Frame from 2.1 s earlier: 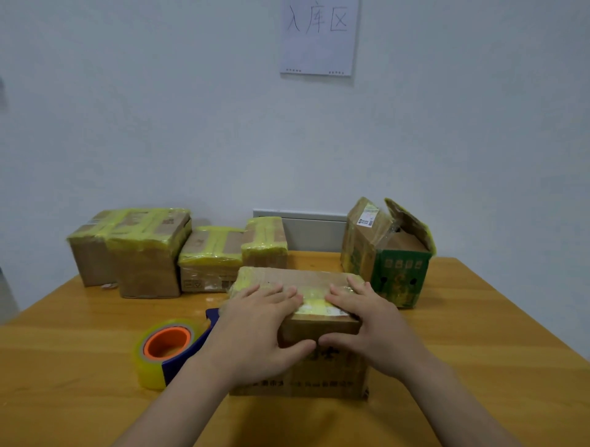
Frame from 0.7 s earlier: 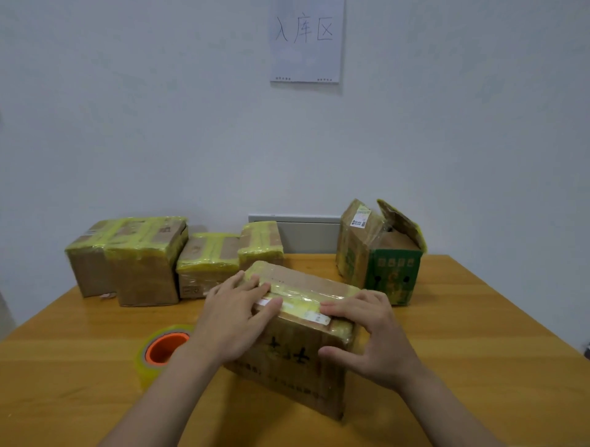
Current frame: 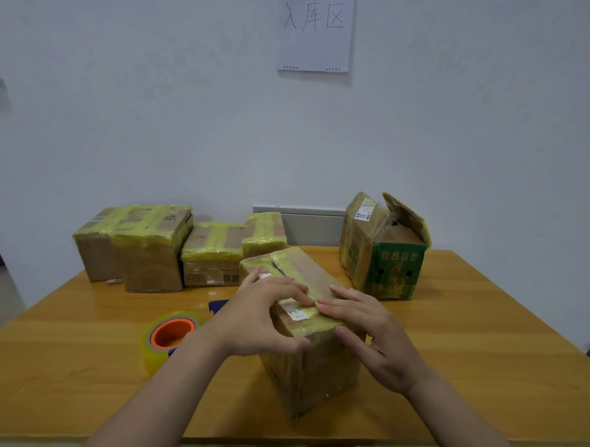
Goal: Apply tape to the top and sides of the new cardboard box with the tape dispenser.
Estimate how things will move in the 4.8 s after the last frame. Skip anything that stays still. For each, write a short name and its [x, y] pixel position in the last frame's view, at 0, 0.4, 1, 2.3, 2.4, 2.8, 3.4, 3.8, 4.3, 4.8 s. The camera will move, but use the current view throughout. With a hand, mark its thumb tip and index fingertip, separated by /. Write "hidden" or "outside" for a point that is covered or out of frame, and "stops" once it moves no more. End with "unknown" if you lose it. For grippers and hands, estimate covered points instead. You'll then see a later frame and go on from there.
brown cardboard box with white label: [304, 330] [282, 323] [281, 330] stops
blue and orange tape dispenser: [175, 339] [175, 339] [175, 324] [227, 279] [224, 282] [214, 288] [207, 292] [209, 293] [216, 293] [221, 298]
left hand: [312, 342]/[316, 302] [261, 328]/[269, 281] [191, 320]/[188, 300] [224, 251]/[237, 246] [219, 250]/[237, 244] [210, 255]/[232, 249] [207, 265]/[224, 255] [202, 279]/[221, 268] [201, 288]/[226, 270] [205, 295]/[229, 282]
right hand: [335, 320]/[320, 300] [302, 314]/[286, 302] [306, 301]/[281, 299] [313, 246]/[289, 264] [314, 241]/[287, 264] [299, 262]/[285, 266] [292, 252]/[282, 267] [288, 253]/[278, 270] [267, 263]/[273, 277] [281, 266]/[280, 272]

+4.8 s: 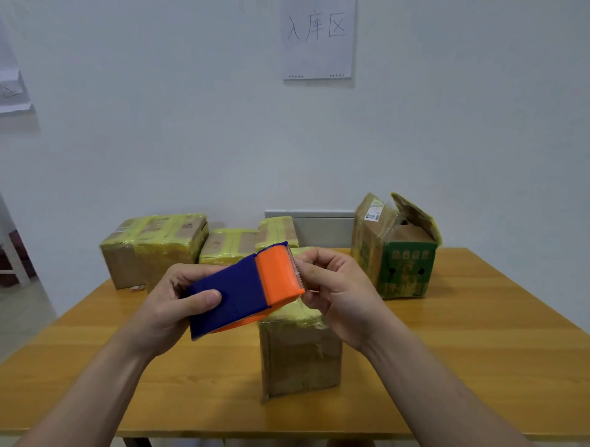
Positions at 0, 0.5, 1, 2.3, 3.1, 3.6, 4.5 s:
blue and orange tape dispenser: [242, 293] [240, 297] [226, 308] [231, 322] [201, 329] [180, 332] [211, 344]
left hand: [224, 296]/[246, 283] [245, 285]/[256, 272] [253, 283]/[247, 273] [263, 306]/[259, 298] [234, 308]/[230, 300] [210, 313]/[205, 306] [230, 336]/[212, 318]
right hand: [293, 266]/[293, 272] [301, 270]/[297, 283] [328, 287]/[326, 293] [290, 335]/[289, 284] [265, 353]/[266, 282] [266, 355]/[264, 289] [257, 359]/[265, 281]

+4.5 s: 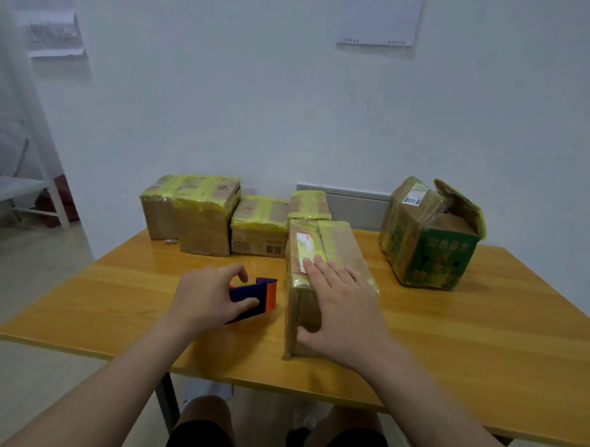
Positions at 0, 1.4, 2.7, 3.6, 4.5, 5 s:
blue and orange tape dispenser: [242, 300] [217, 306] stops
left hand: [260, 296]/[244, 277] [326, 292]/[326, 279] [302, 287]/[304, 268] [302, 286]/[297, 286] [298, 277]/[309, 271] [309, 280]/[313, 277]
right hand: [289, 320]/[304, 248] [344, 295]/[344, 280] [350, 292]/[349, 279] [359, 288]/[357, 282] [357, 291]/[352, 278] [348, 294]/[349, 274]

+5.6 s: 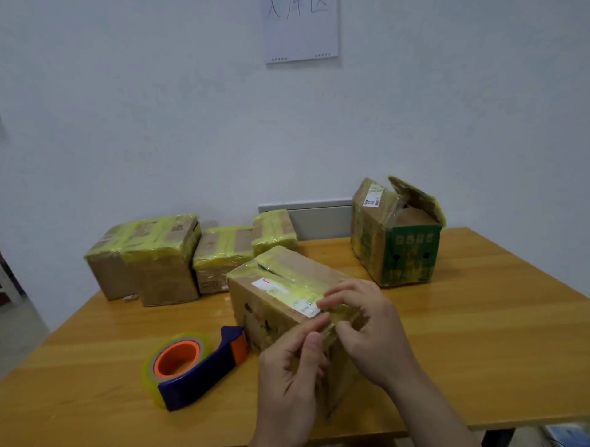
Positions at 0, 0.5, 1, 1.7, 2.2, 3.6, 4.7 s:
brown cardboard box with white label: [297, 318] [316, 323] [331, 307] [332, 294] [328, 300] [297, 323] [297, 323]
blue and orange tape dispenser: [194, 367] [194, 367] [194, 367] [207, 370] [173, 371] [196, 369] [232, 320]
left hand: [318, 332]/[327, 308] [271, 277]/[267, 267] [284, 305]/[264, 280] [247, 383]/[223, 350] [258, 297]/[254, 273] [218, 375]/[200, 333] [242, 369]/[253, 287]
right hand: [337, 319]/[316, 308] [345, 316]/[343, 293] [341, 313]/[341, 290] [299, 303]/[321, 273] [293, 323]/[327, 280] [332, 299]/[312, 289] [287, 278]/[273, 289]

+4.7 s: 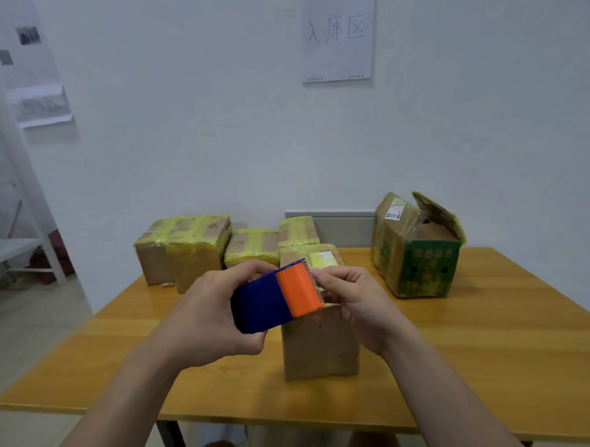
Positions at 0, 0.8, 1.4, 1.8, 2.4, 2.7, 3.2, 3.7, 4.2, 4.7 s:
blue and orange tape dispenser: [267, 300] [282, 288] [265, 285] [247, 295] [248, 304] [249, 306] [251, 310] [222, 309] [230, 311] [194, 307]
left hand: [269, 345]/[283, 278] [289, 331]/[293, 271] [269, 322]/[277, 280] [260, 339]/[255, 286] [263, 341]/[253, 292] [262, 344]/[254, 295] [262, 343]/[256, 297] [225, 343]/[229, 307] [253, 329]/[229, 302] [251, 317]/[222, 291]
right hand: [312, 273]/[298, 282] [314, 264]/[303, 271] [347, 263]/[337, 276] [361, 280]/[355, 280] [356, 296]/[350, 288] [354, 298]/[349, 291] [323, 307]/[321, 270] [297, 340]/[298, 287] [287, 346]/[286, 284] [286, 340]/[288, 290]

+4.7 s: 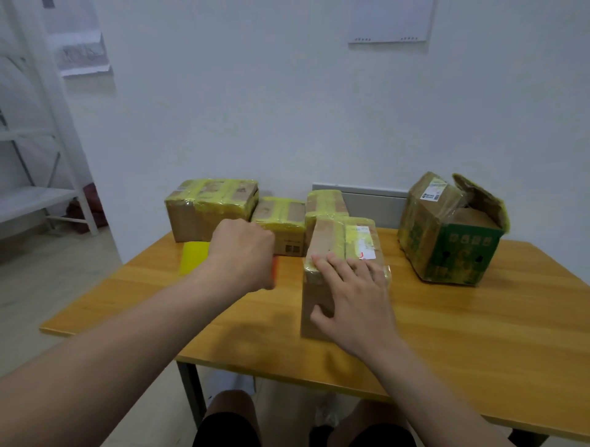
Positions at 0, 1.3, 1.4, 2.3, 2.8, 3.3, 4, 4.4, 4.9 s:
blue and orange tape dispenser: [226, 261] [239, 307] stops
left hand: [280, 279]/[253, 250] [340, 277]/[350, 265] [334, 278]/[342, 264] [319, 268]/[327, 263] [309, 266]/[320, 258] [303, 262]/[321, 258] [344, 273]/[345, 263] [356, 272]/[351, 269] [308, 267]/[320, 257]
right hand: [313, 305]/[318, 257] [362, 284]/[354, 267] [363, 288]/[353, 268] [379, 268]/[361, 267] [386, 268]/[365, 264] [387, 271]/[365, 264] [350, 271]/[347, 263] [359, 274]/[355, 270] [379, 275]/[370, 269]

